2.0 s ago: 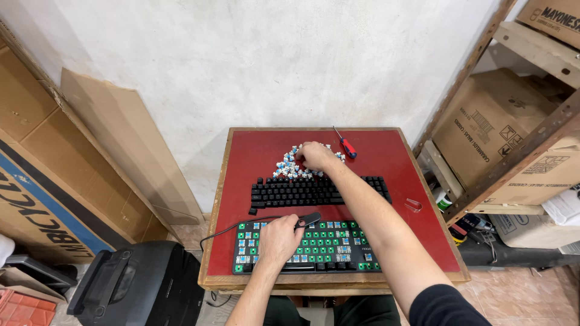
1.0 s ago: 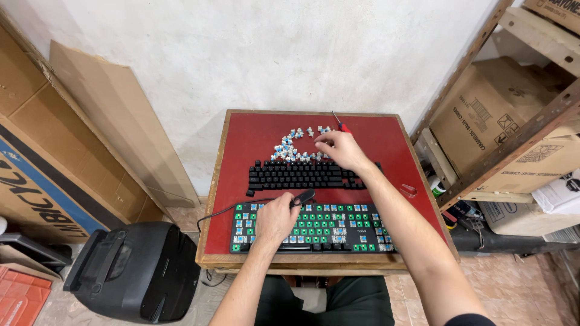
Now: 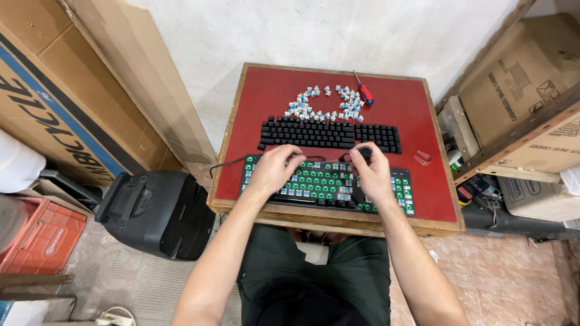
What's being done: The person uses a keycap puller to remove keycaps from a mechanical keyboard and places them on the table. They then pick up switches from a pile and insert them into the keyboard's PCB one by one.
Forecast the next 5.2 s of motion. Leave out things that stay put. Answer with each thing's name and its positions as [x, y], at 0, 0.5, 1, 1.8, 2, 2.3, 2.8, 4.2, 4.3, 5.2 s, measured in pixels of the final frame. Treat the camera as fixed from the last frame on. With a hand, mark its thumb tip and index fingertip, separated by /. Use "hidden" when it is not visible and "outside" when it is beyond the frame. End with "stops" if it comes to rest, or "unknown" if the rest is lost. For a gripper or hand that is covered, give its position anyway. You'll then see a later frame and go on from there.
black-handled wire keycap puller: [361, 153] [285, 170] [254, 170] [248, 178] [247, 173] [258, 156] [308, 158] [305, 179] [303, 179] [337, 170]
black keycap: hidden hidden hidden hidden hidden [250, 184] [271, 176] [270, 169] [275, 172] [271, 168]
left hand: [304, 158]/[302, 153] [252, 205]/[250, 181] [257, 204]/[248, 185] [257, 204]/[247, 185] [257, 205]/[247, 184] [255, 203]/[246, 182] [276, 183]/[273, 171] [272, 175]/[270, 167] [278, 178]/[274, 170] [265, 168]/[274, 162]
right hand: [352, 150]/[350, 151] [278, 173]/[273, 167] [248, 175]/[251, 173] [245, 182]/[249, 181] [242, 176]/[247, 173] [248, 159]/[251, 157] [297, 160]/[294, 159] [304, 180]/[302, 175] [306, 182]/[304, 177] [334, 167]/[332, 167]

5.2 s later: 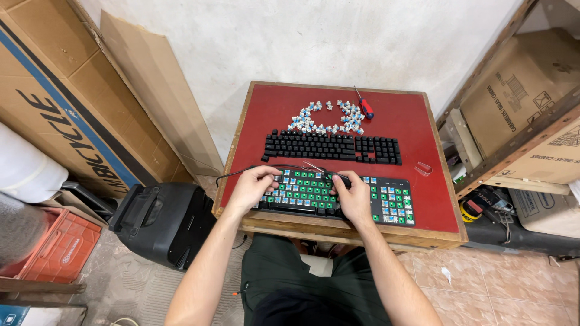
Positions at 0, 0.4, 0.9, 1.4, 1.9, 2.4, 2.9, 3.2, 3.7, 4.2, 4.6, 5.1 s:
black-handled wire keycap puller: [339, 180] [339, 181] [342, 182] [342, 181] [342, 181] [341, 181] [292, 185] [278, 183] [271, 187] [267, 190] [281, 171] [314, 174]
black keycap: [275, 178] [268, 163] [274, 161] stops
black keycap: hidden hidden hidden hidden hidden hidden hidden hidden hidden hidden [268, 195] [281, 188]
left hand: [270, 178]/[279, 173] [269, 168]/[271, 158] [271, 162]/[273, 154] [266, 162]/[272, 162] [266, 161]/[273, 161] [265, 168]/[269, 166] [261, 213]/[261, 195] [267, 214]/[262, 196] [269, 215]/[263, 197] [272, 216]/[263, 198] [271, 213]/[262, 196] [285, 195]/[283, 182]
right hand: [336, 178]/[335, 177] [336, 179]/[335, 178] [338, 180]/[336, 179] [338, 180]/[336, 179] [337, 179]/[335, 178] [333, 181]/[333, 174] [286, 192]/[281, 183] [272, 189]/[271, 185] [262, 195]/[264, 195] [258, 195]/[263, 194] [269, 171]/[272, 176] [300, 172]/[297, 175]

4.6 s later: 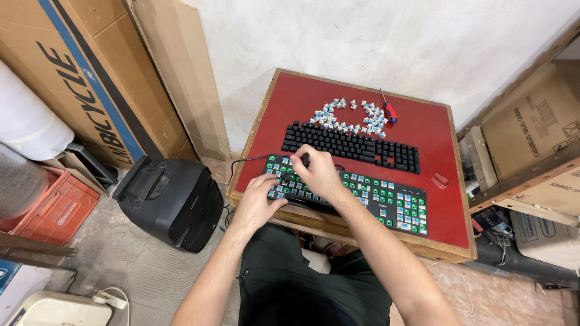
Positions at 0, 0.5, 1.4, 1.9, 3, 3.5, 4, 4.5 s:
black-handled wire keycap puller: [304, 160] [337, 168] [360, 173] [361, 173] [412, 179] [394, 205] [378, 198] [402, 180]
black keycap: [288, 182] [299, 177] [301, 149] stops
black keycap: hidden hidden hidden hidden [366, 215] [366, 215] [366, 215] [373, 185]
left hand: [286, 201]/[279, 182] [303, 185]/[303, 171] [302, 155]/[305, 148] [293, 155]/[302, 156] [354, 182]/[357, 178] [358, 188]/[359, 180] [358, 189]/[358, 181] [361, 192]/[362, 175]
right hand: [293, 158]/[295, 164] [324, 163]/[320, 167] [350, 165]/[347, 166] [350, 165]/[347, 167] [405, 173]/[403, 168] [383, 201]/[382, 199] [372, 195]/[373, 199] [393, 172]/[388, 173]

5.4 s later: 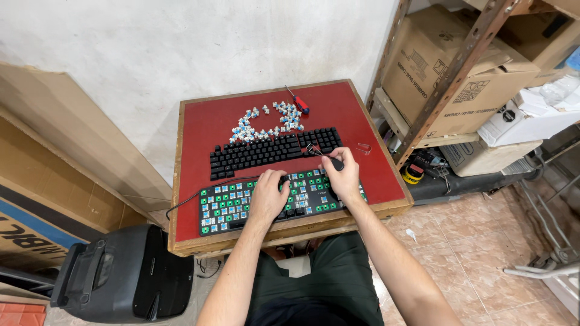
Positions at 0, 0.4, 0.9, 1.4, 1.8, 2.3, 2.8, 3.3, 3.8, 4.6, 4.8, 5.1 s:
black-handled wire keycap puller: [333, 163] [341, 161] [341, 161] [341, 160] [337, 158] [318, 187] [305, 200] [314, 173] [318, 170] [339, 168] stops
black keycap: [285, 178] [287, 169] [298, 159] stops
black keycap: [300, 211] [300, 211] [300, 211] [300, 211] [300, 211] [300, 211] [300, 211] [297, 187] [289, 182] [280, 176] [282, 169] [291, 163]
left hand: [287, 183]/[286, 174] [289, 175]/[290, 167] [299, 165]/[297, 159] [299, 164]/[298, 157] [288, 182]/[284, 175] [289, 183]/[284, 176] [288, 183]/[283, 176] [288, 184]/[283, 175] [291, 188]/[291, 177] [280, 180]/[280, 171] [283, 175]/[284, 165] [289, 170]/[288, 164]
right hand: [324, 157]/[331, 156] [331, 156]/[333, 152] [332, 156]/[334, 153] [328, 160]/[331, 153] [326, 159]/[322, 163] [307, 187]/[305, 190] [296, 201]/[302, 203] [302, 173]/[303, 175] [301, 169]/[299, 174] [324, 164]/[326, 162] stops

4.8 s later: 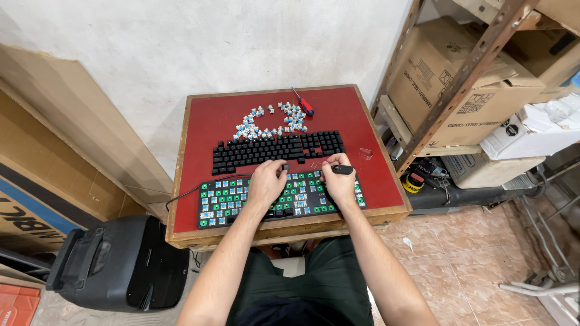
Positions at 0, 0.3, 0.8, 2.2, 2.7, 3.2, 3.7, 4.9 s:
black-handled wire keycap puller: [341, 169] [342, 170] [343, 169] [341, 170] [341, 169] [318, 185] [295, 201] [323, 160]
black keycap: [285, 168] [294, 162] [295, 161] [299, 161] [294, 163] stops
black keycap: [288, 212] [288, 212] [288, 212] [288, 212] [288, 212] [288, 212] [288, 212] [286, 177]
left hand: [285, 173]/[286, 163] [292, 169]/[291, 163] [292, 166]/[293, 163] [296, 165]/[303, 161] [286, 171]/[286, 167] [285, 178]/[282, 175] [284, 178]/[282, 175] [287, 182]/[286, 175]
right hand: [326, 164]/[327, 163] [327, 164]/[328, 163] [327, 165]/[328, 164] [326, 165]/[327, 164] [325, 162]/[324, 162] [301, 183]/[302, 192] [285, 199]/[295, 206] [308, 155]/[304, 169]

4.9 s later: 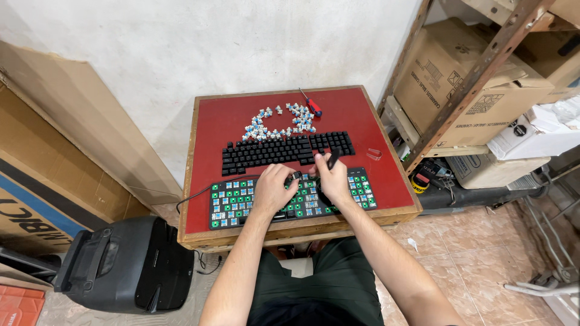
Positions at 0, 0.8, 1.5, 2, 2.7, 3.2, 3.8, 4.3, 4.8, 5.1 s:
black-handled wire keycap puller: [333, 158] [308, 175] [335, 155] [335, 156] [322, 158] [292, 111] [294, 128] [300, 193] [298, 202] [290, 203]
black keycap: [295, 176] [294, 177] [289, 166] [294, 164] stops
blue and white keyboard switch: [298, 179] [296, 181] [316, 163] [316, 163] [307, 165] [285, 120] hidden hidden hidden hidden
left hand: [296, 181]/[295, 174] [293, 180]/[293, 170] [289, 171]/[289, 164] [291, 168]/[291, 164] [286, 173]/[285, 172] stops
right hand: [317, 154]/[313, 168] [293, 181]/[293, 173] [316, 162]/[319, 159] [316, 161]/[318, 159] [307, 164]/[308, 163] [282, 120]/[286, 119] [292, 136]/[285, 146] [291, 197]/[297, 204] [287, 203]/[299, 213] [282, 203]/[294, 211]

